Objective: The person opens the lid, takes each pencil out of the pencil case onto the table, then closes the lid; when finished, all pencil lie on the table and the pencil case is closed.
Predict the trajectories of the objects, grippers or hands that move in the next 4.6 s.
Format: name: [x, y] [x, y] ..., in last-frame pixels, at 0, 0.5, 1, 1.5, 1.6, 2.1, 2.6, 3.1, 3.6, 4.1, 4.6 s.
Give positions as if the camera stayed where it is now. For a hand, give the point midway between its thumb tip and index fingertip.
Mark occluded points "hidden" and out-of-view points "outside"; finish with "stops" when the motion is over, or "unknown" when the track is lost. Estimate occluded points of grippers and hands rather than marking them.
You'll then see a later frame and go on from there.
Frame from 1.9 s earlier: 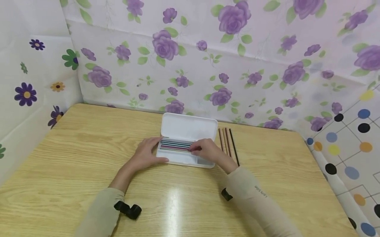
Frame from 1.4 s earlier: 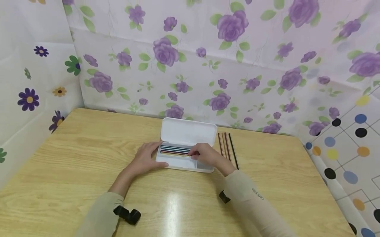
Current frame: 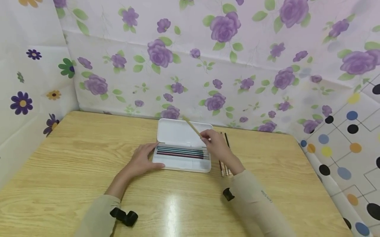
yellow pencil: [197, 132] [219, 132] [233, 140] [237, 149] [238, 151] stops
right hand: [199, 137] [216, 134] [229, 140] [233, 149] [234, 150] [232, 150] [228, 144] [201, 147] [188, 151] stops

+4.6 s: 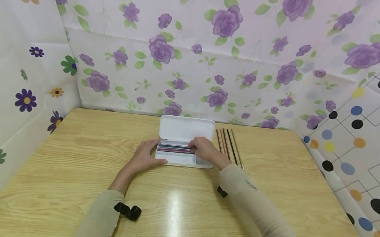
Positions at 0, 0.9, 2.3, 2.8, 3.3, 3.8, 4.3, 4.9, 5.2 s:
black and silver striped pencil: [181, 146] [180, 142] [233, 133] [242, 141] [244, 149] stops
right hand: [188, 149] [186, 146] [228, 136] [238, 142] [239, 149] [240, 150] [240, 150] [239, 150] [240, 144]

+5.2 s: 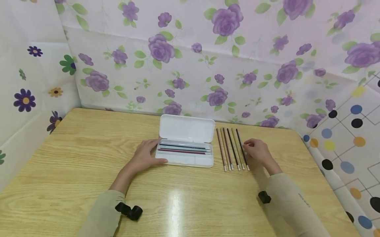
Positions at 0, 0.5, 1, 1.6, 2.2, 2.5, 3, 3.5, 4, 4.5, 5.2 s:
dark blue pencil: [182, 146] [182, 146] [182, 146] [182, 146] [182, 148] [181, 149] [182, 142] [186, 134] [204, 129] [226, 130] [246, 139]
right hand: [240, 144] [218, 141] [197, 146] [191, 149] [190, 149] [191, 150] [190, 145] [194, 140] [208, 138] [225, 135] [243, 143]

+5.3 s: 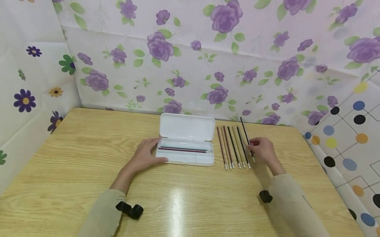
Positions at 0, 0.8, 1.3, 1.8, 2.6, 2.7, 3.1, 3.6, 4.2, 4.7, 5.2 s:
dark blue pencil: [248, 139] [248, 147] stops
teal pencil: [183, 148] [183, 148] [183, 148] [183, 148] [183, 148] [183, 148] [183, 148] [183, 148] [183, 148] [184, 141] [194, 132]
right hand: [244, 143] [245, 151] [245, 149] [239, 142] [205, 143] [202, 144] [193, 146] [190, 148] [190, 149] [193, 143] [201, 139]

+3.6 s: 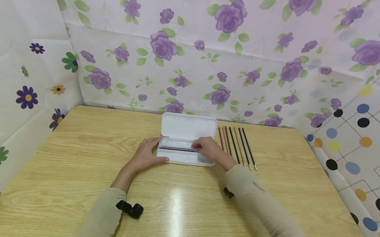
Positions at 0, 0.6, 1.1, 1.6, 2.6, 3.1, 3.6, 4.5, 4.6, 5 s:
teal pencil: [184, 148] [184, 148] [185, 141] [195, 132] [231, 134] [250, 139] [255, 147] stops
right hand: [191, 148] [191, 149] [194, 144] [202, 139] [230, 138] [247, 140] [252, 148] stops

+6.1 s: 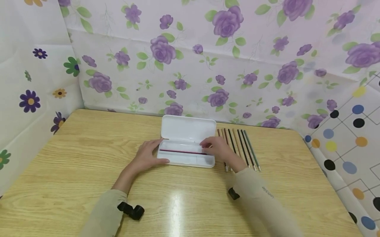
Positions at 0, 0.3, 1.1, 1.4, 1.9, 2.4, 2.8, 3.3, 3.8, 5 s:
red striped pencil: [183, 152] [183, 152] [185, 148] [185, 147] [188, 135] [202, 125] [214, 126] [235, 128] [252, 137] [258, 150]
right hand: [200, 147] [195, 149] [194, 150] [194, 149] [198, 142] [207, 135] [216, 137] [235, 138] [249, 142] [256, 156]

